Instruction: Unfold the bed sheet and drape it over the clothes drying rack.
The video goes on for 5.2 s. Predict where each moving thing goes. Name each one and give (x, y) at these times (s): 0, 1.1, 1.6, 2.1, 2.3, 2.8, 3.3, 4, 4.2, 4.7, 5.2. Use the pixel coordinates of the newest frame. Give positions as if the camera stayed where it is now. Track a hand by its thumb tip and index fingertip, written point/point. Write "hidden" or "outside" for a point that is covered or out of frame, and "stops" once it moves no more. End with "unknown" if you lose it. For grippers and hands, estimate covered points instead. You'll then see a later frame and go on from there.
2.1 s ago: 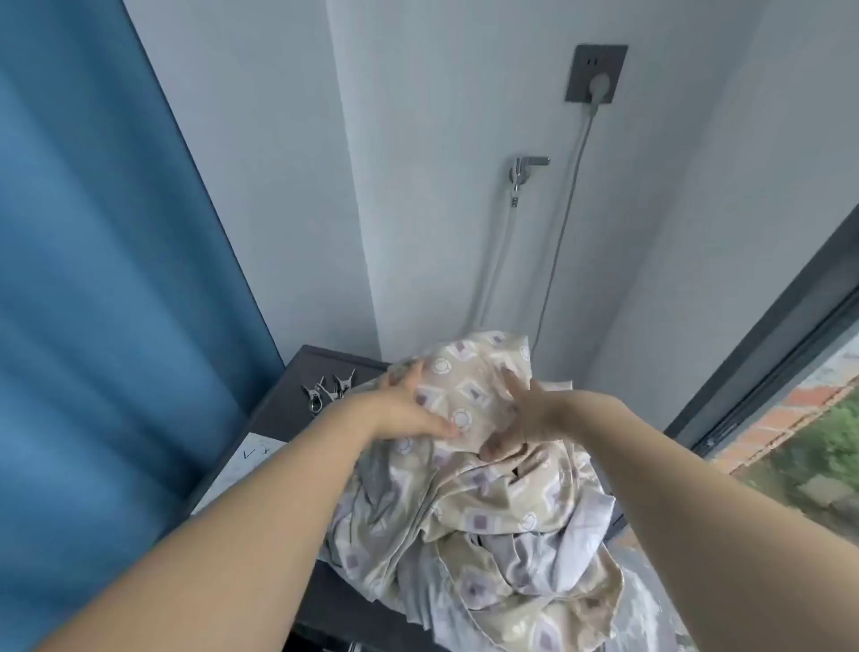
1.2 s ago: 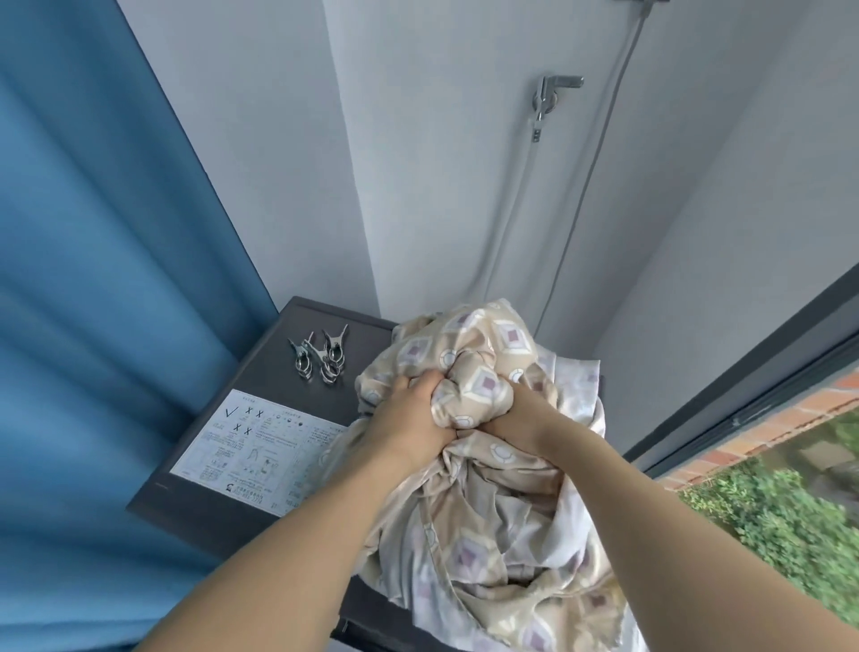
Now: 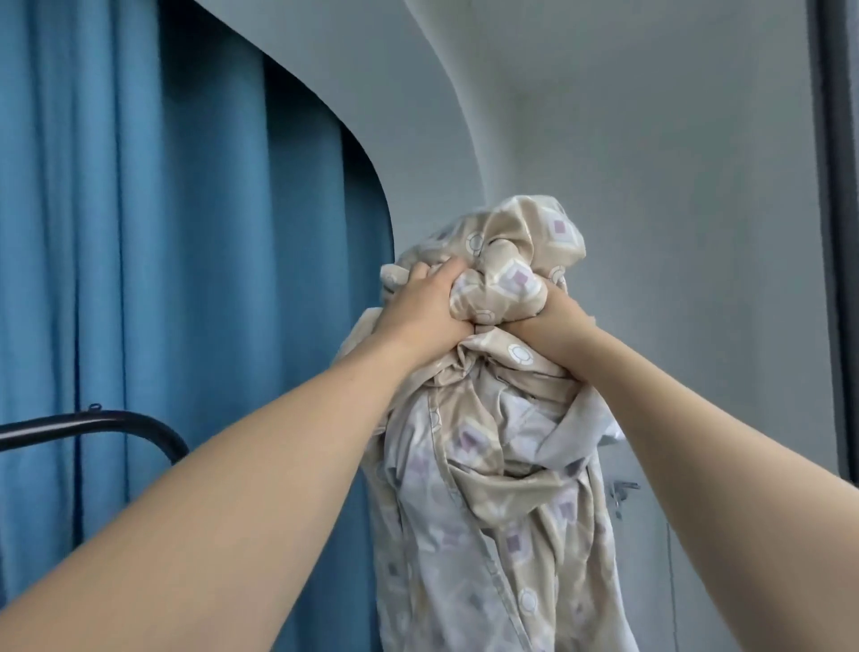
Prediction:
beige patterned bed sheet: (494, 423) outside outside hidden hidden hidden hidden hidden hidden hidden hidden
left hand: (477, 321)/(473, 263) outside unknown
right hand: (487, 320)/(494, 292) outside/(40, 79) outside outside unknown

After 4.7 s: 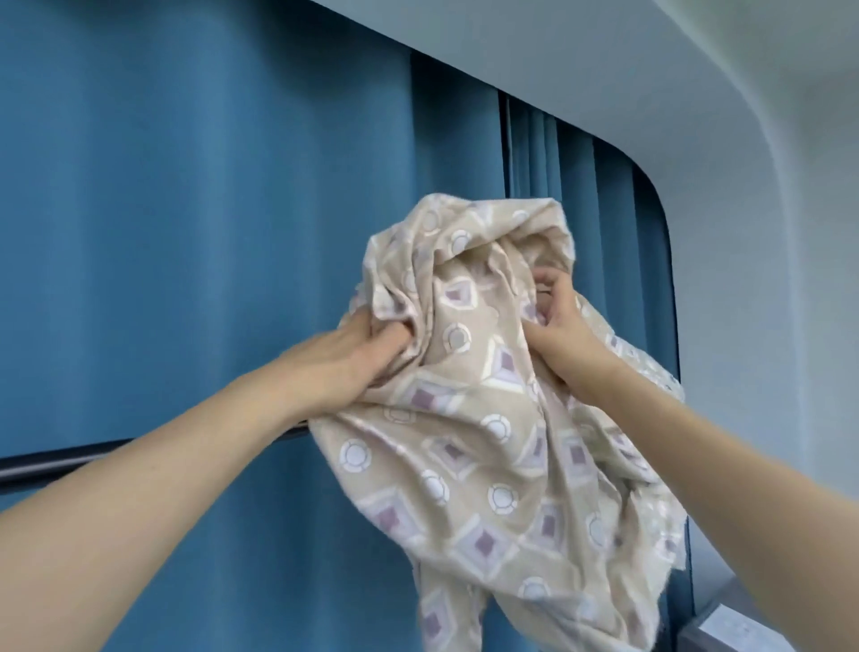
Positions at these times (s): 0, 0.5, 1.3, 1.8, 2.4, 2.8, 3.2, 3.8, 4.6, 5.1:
beige patterned bed sheet: (497, 430) (514, 477) (495, 479) (438, 497) (422, 528) (402, 582) (406, 570) (272, 536) (158, 651) outside
left hand: (422, 332)/(401, 335) (424, 358)/(415, 327) (419, 349)/(389, 277) (219, 246)/(193, 234) (305, 326)/(283, 328) (242, 338)/(240, 409) (272, 312)/(208, 265) (21, 174)/outside outside outside
right hand: (497, 320)/(520, 278) (512, 311)/(501, 322) (535, 276)/(529, 269) (461, 365)/(467, 360) (430, 396)/(429, 320) (457, 409)/(458, 373) (456, 398)/(440, 358) (392, 336)/(341, 302) (358, 366)/(335, 390) (302, 422)/(292, 400)

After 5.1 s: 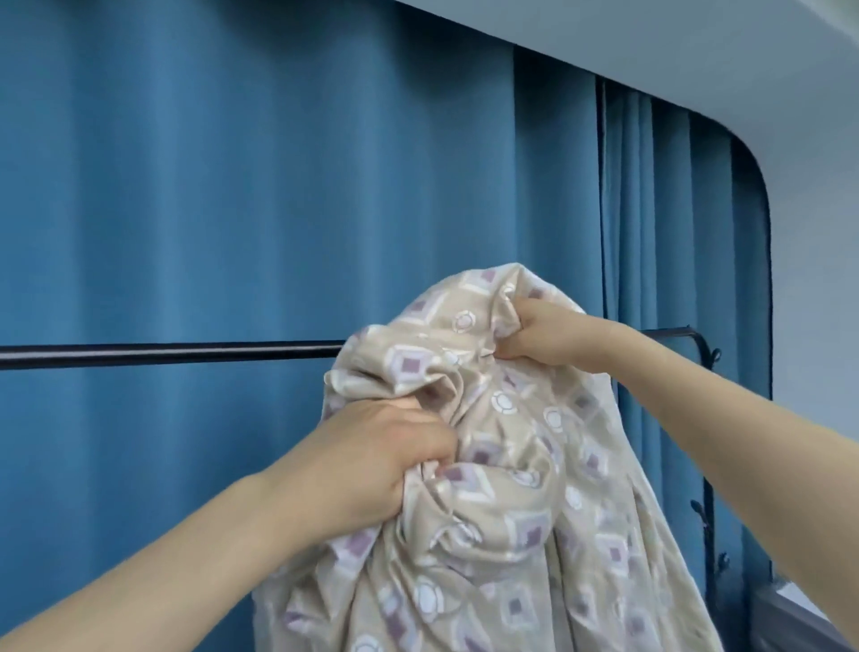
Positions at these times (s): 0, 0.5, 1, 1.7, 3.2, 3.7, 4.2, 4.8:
beige patterned bed sheet: (497, 484) (500, 477) (575, 433) (522, 424) (601, 426) (638, 363) (650, 410) (671, 409)
left hand: (455, 469)/(436, 471) (433, 435)/(371, 434) (562, 417)/(555, 433) (549, 296)/(503, 331) (611, 315)/(608, 325) (614, 216)/(615, 220) (710, 338)/(657, 344) (701, 331)/(690, 328)
right hand: (488, 349)/(476, 336) (529, 311)/(516, 290) (543, 220)/(554, 206) (518, 300)/(525, 302) (659, 354)/(646, 355) (677, 229)/(686, 233) (682, 310)/(669, 328) (724, 374)/(720, 351)

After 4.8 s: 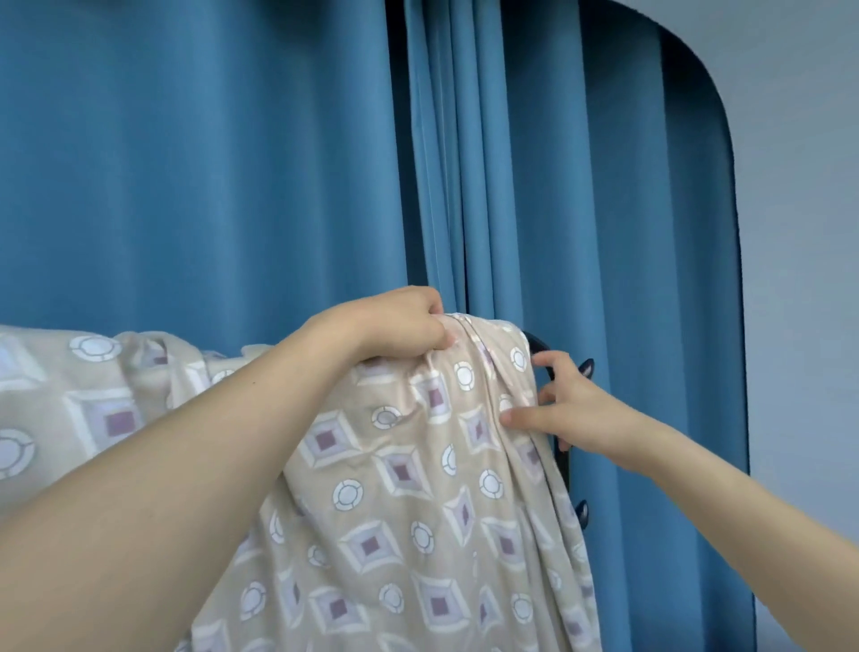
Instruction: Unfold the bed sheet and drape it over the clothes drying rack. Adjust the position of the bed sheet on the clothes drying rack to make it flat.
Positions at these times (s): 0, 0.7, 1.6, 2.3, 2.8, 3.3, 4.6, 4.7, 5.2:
beige patterned bed sheet: (376, 491) (426, 404) (240, 531) outside outside hidden hidden hidden hidden
left hand: (450, 337)/(441, 331) (352, 180)/(358, 165) (248, 339)/(196, 344) outside outside outside outside outside unknown
right hand: (499, 416)/(518, 369) (528, 192)/(519, 166) (278, 323)/(334, 356) outside outside outside unknown

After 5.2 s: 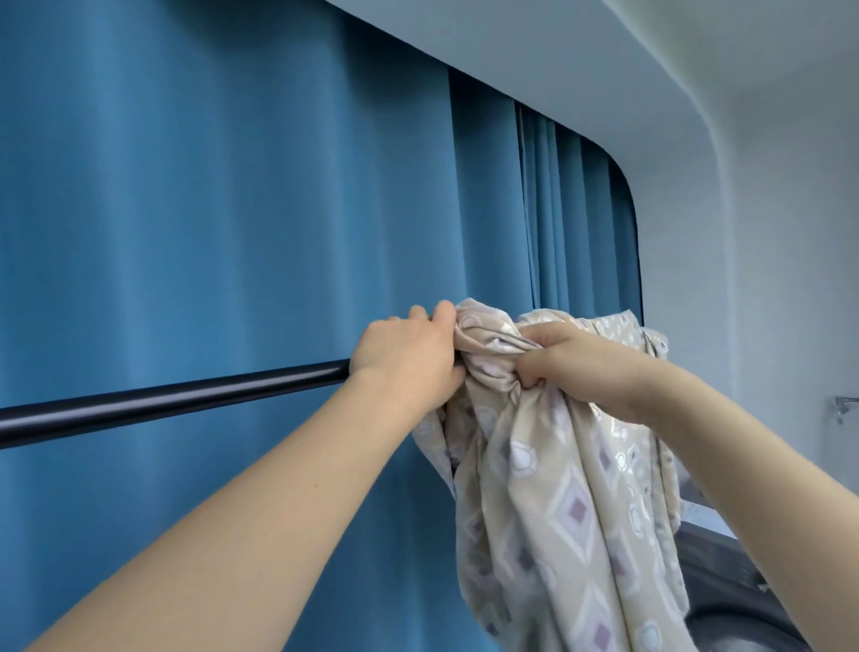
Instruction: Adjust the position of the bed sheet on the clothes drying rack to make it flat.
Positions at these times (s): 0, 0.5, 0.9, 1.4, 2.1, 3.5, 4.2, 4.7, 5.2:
beige patterned bed sheet: (564, 477) (516, 478) (535, 450) (552, 457) (531, 469) (508, 504) (535, 467) (539, 480) (539, 461)
left hand: (455, 346)/(438, 322) (373, 284)/(377, 285) (438, 307)/(411, 290) (446, 392)/(429, 326) (440, 345)/(414, 318) (401, 291)/(405, 310) (446, 380)/(442, 310) (434, 316)/(402, 303) (430, 351)/(403, 312)
right hand: (521, 380)/(516, 374) (430, 371)/(459, 403) (459, 425)/(466, 384) (516, 334)/(513, 343) (533, 368)/(518, 359) (422, 432)/(452, 421) (546, 339)/(522, 341) (538, 370)/(521, 348) (532, 351)/(494, 354)

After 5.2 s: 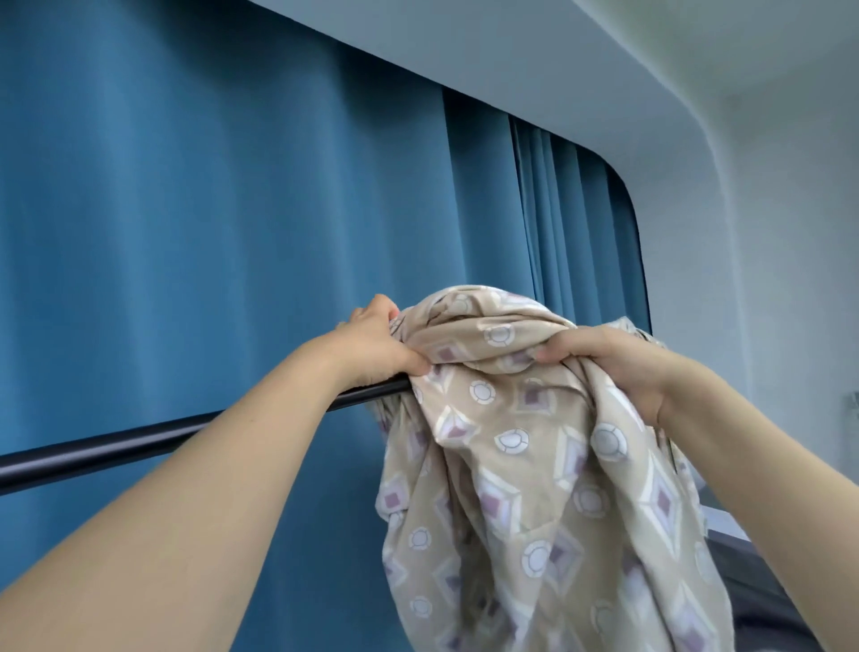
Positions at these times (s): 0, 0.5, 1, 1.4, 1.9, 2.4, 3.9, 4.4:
beige patterned bed sheet: (544, 470) (528, 465) (535, 469) (515, 450) (491, 445) (481, 431) (471, 502) (478, 503)
left hand: (431, 366)/(404, 328) (422, 323)/(384, 314) (416, 380)/(413, 375) (357, 288)/(316, 295) (351, 264)/(364, 280) (362, 269)/(286, 245) (337, 347)/(327, 364) (393, 428)/(395, 459)
right hand: (530, 362)/(494, 366) (491, 371)/(502, 352) (514, 358)/(503, 349) (466, 381)/(479, 364) (458, 377)/(430, 377) (493, 341)/(488, 327) (393, 343)/(420, 382) (421, 351)/(434, 374)

